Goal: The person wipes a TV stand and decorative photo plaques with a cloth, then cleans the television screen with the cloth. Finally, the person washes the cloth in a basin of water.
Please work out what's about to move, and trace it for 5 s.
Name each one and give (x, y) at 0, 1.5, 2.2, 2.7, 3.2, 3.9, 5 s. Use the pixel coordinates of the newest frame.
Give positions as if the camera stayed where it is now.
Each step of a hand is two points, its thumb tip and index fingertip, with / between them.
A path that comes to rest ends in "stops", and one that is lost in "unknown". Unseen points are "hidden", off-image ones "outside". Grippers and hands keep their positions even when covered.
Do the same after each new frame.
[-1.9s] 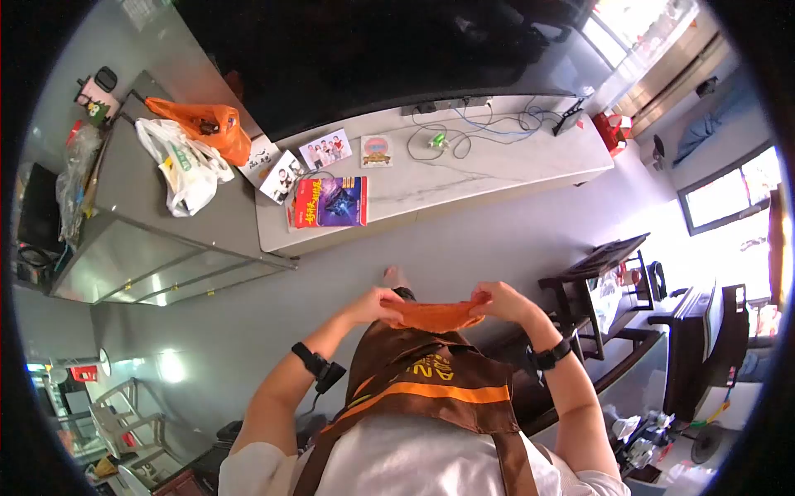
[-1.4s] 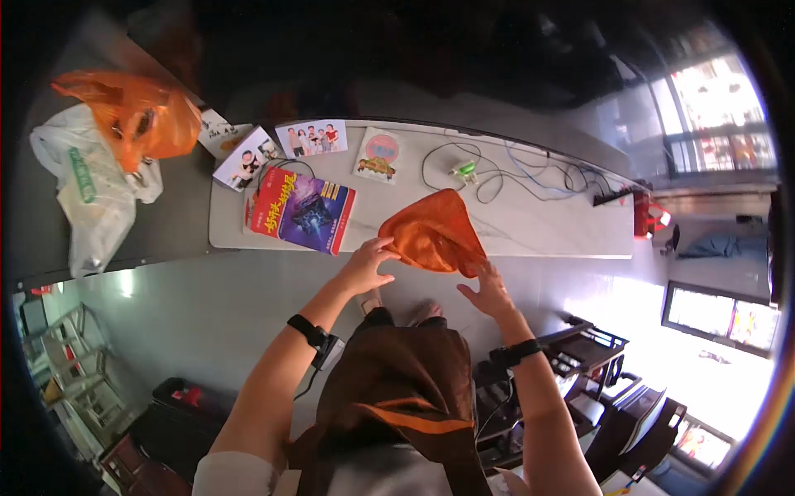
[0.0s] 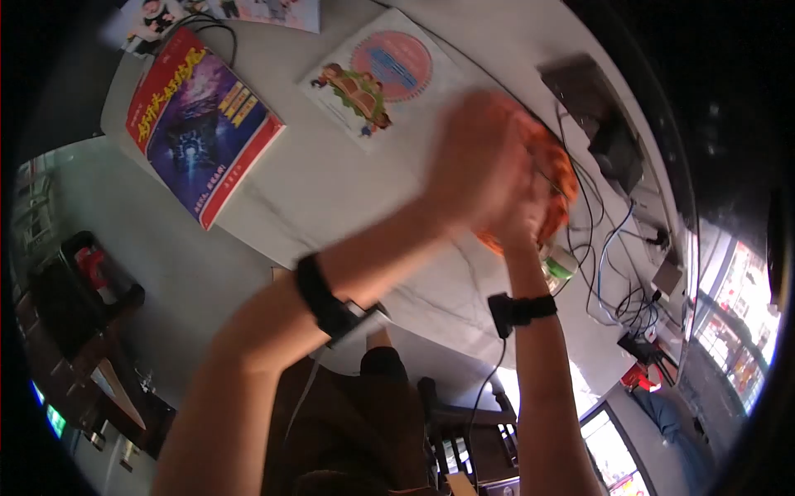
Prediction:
orange cloth: (540, 180) (363, 86) (320, 163) (297, 214) (212, 152) stops
small white booklet with pink circle: (376, 78) (174, 147) (277, 309) (441, 222) (411, 198) (411, 198) hidden
red and purple book: (202, 126) (164, 130) (281, 250) (458, 207) (391, 143) stops
orange-red booklet: hidden (161, 106) (161, 106) (161, 106) (168, 102) (178, 196) (285, 47)
small pink block: hidden hidden (201, 122) (201, 122) (204, 120) (189, 231) hidden
family photo plaque: (267, 10) (267, 10) (267, 10) (267, 10) (267, 10) (267, 10) outside
left hand: (514, 149)/(525, 114) (172, 173)/(172, 163) (228, 368)/(242, 282) (434, 192)/(426, 148) (151, 110)/(126, 98) (178, 275)/(194, 247) (120, 29)/(124, 19)
right hand: (499, 184)/(513, 160) (355, 84)/(380, 51) unknown

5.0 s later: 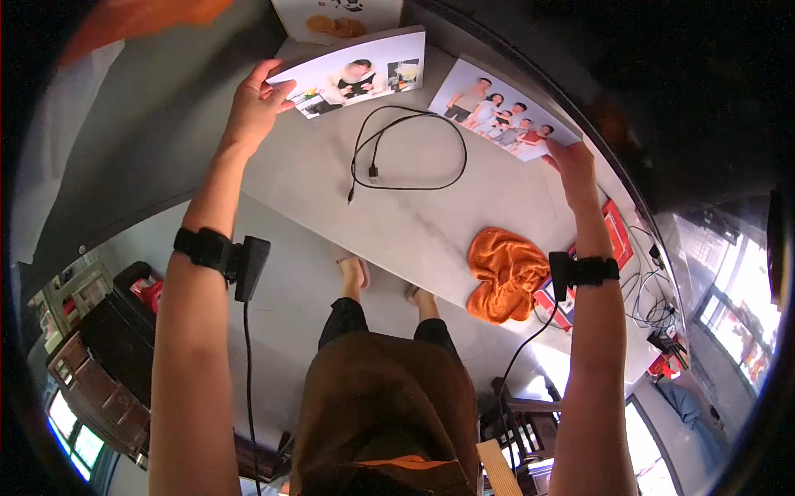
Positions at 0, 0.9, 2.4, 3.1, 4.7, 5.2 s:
orange cloth: (506, 273) (506, 273) (531, 244) (431, 86) (444, 116) (410, 138)
baby photo plaque: (352, 77) (290, 120) stops
family photo plaque: (503, 114) (590, 197) (504, 167) (446, 155) (561, 168) (561, 168)
left hand: (292, 77)/(285, 60) (231, 138)/(221, 121) (452, 146)/(453, 135) (395, 142)/(396, 133) (395, 142)/(398, 124) (274, 148)/(252, 132)
right hand: (548, 139)/(547, 127) (606, 259)/(615, 250) (532, 244)/(551, 232) (438, 96)/(415, 69) (426, 115)/(426, 91) (389, 158)/(384, 129)

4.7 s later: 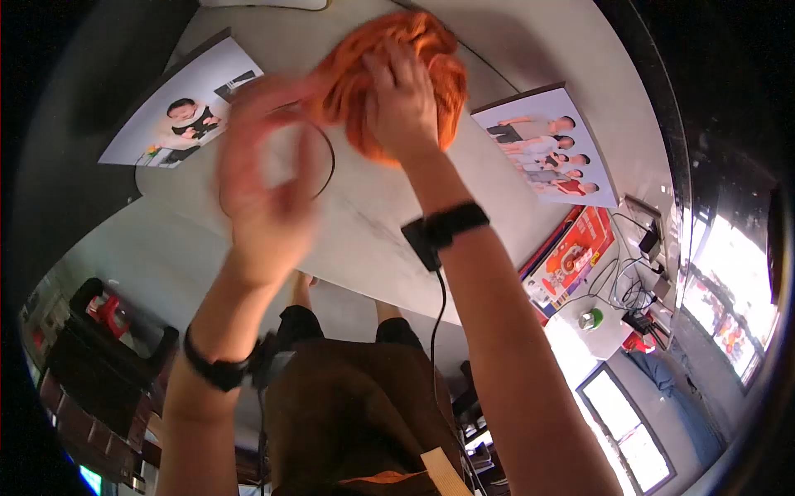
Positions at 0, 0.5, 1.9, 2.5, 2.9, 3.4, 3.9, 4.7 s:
orange cloth: (391, 84) (345, 120) (387, 217) (275, 148) (190, 87) (318, 238) (271, 93) outside
baby photo plaque: (184, 112) (199, 115) (448, 60) (438, 61) stops
black USB cable: (298, 161) (298, 161) (298, 161) (269, 247) (216, 285) (177, 84) (194, 52) (167, 75)
gold-rimmed calligraphy plaque: (267, 4) (267, 4) (267, 4) (267, 4) (267, 4) (267, 4) outside outside
left hand: (306, 127)/(306, 96) (175, 150)/(154, 133) (390, 89)/(378, 65) (199, 225)/(192, 225) (156, 291)/(148, 272) (96, 60)/(97, 46) unknown
right hand: (368, 85)/(367, 53) (317, 145)/(309, 107) (370, 238)/(362, 201) (240, 173)/(238, 131) (150, 112)/(161, 73) (314, 280)/(291, 253) (261, 97)/(257, 62) (231, 4)/outside

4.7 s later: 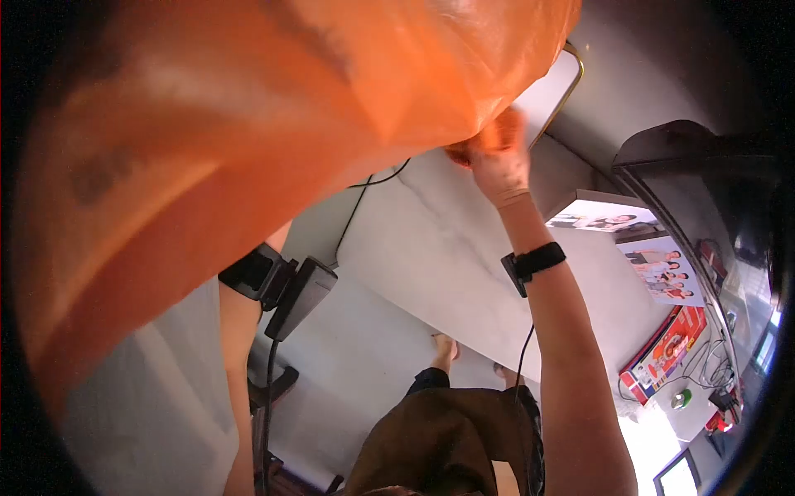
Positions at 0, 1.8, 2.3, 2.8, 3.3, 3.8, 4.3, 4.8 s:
orange cloth: (491, 136) (516, 183) (462, 155) (467, 223) (466, 357) (439, 344) (430, 182) (508, 234)
black USB cable: (379, 176) (356, 250) (355, 313) (355, 362) (357, 399) (326, 388) (293, 375) (393, 214)
gold-rimmed calligraphy plaque: (544, 93) (445, 224) (337, 325) (329, 388) (391, 344) (400, 336) (366, 323) (446, 181)
left hand: (347, 117)/(371, 102) (322, 203)/(373, 169) (270, 343)/(262, 319) (261, 412)/(241, 386) (342, 372)/(370, 351) (351, 353)/(379, 334) (272, 350)/(282, 334) (386, 155)/(366, 124)
right hand: (459, 142)/(468, 104) (482, 190)/(510, 180) (424, 109)/(440, 94) (387, 332)/(377, 314) (498, 398)/(460, 371) (462, 383)/(440, 355) (426, 208)/(419, 176) (489, 243)/(506, 217)

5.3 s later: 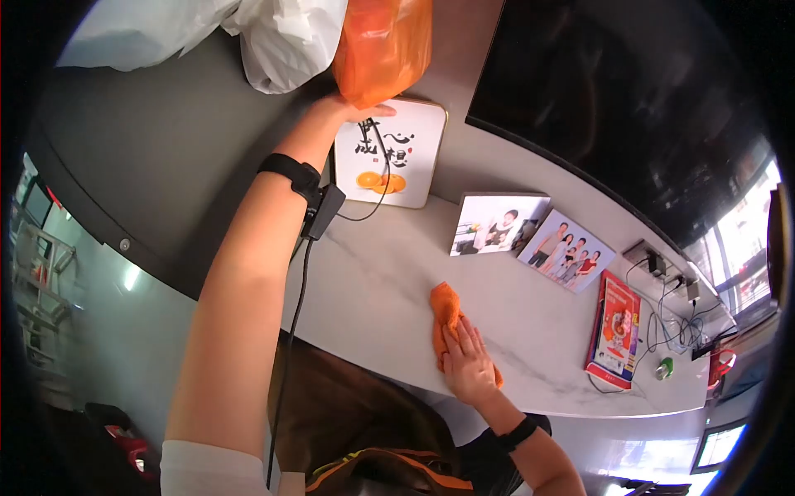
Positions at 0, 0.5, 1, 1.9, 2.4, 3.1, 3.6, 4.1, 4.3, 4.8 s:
orange cloth: (453, 329) (442, 314) (400, 197) (361, 153) (415, 177) (478, 315) (471, 259) (462, 230) (505, 226) (476, 263)
baby photo plaque: (499, 224) (499, 224) (499, 224) (499, 224) (499, 224) (499, 224) (468, 233) (468, 246) (454, 245) (461, 240)
black USB cable: (366, 176) (363, 174) (342, 289) stops
left hand: (390, 111)/(386, 89) (370, 114)/(365, 92) (360, 229)/(351, 207) (370, 196)/(338, 169) (370, 194)/(334, 167) (449, 224)/(437, 196) (429, 254)/(434, 234) (420, 266)/(427, 239) stops
right hand: (448, 351)/(448, 326) (454, 319)/(448, 300) (412, 189)/(407, 168) (354, 176)/(343, 159) (400, 190)/(407, 171) (492, 305)/(492, 280) (434, 286)/(448, 256) (447, 236)/(453, 214) (496, 214)/(505, 204) (491, 246)/(513, 242)

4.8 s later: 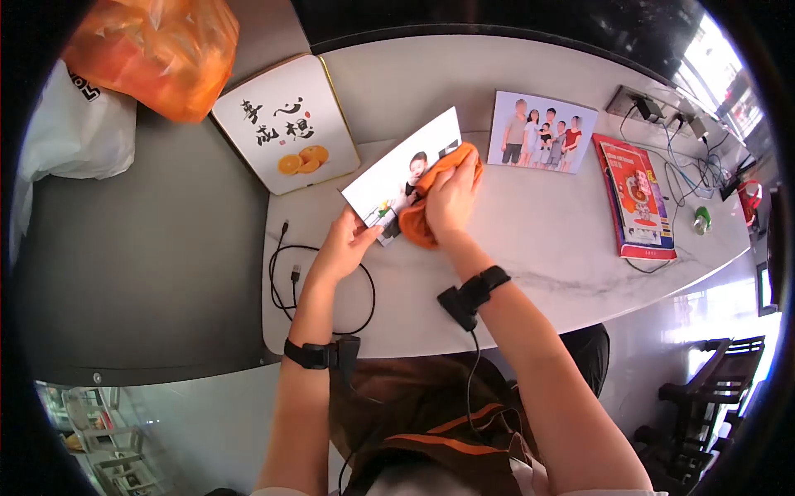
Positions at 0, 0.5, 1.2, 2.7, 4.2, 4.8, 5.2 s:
orange cloth: (440, 192) (409, 217) (424, 203) (479, 276) (544, 141) (566, 143) (549, 186)
baby photo plaque: (406, 177) (408, 162) (428, 168) (359, 191) stops
family photo plaque: (542, 133) (542, 133) (542, 133) (542, 133) (547, 176) (514, 182) (522, 174)
left hand: (379, 223)/(372, 196) (384, 239)/(392, 204) (373, 189)/(392, 191) (321, 226)/(320, 213) (495, 210)/(488, 192) stops
right hand: (446, 166)/(471, 149) (395, 239)/(408, 198) (420, 209)/(437, 171) (482, 249)/(478, 230) (511, 181)/(525, 153) (562, 141)/(569, 128) (527, 197)/(554, 187)

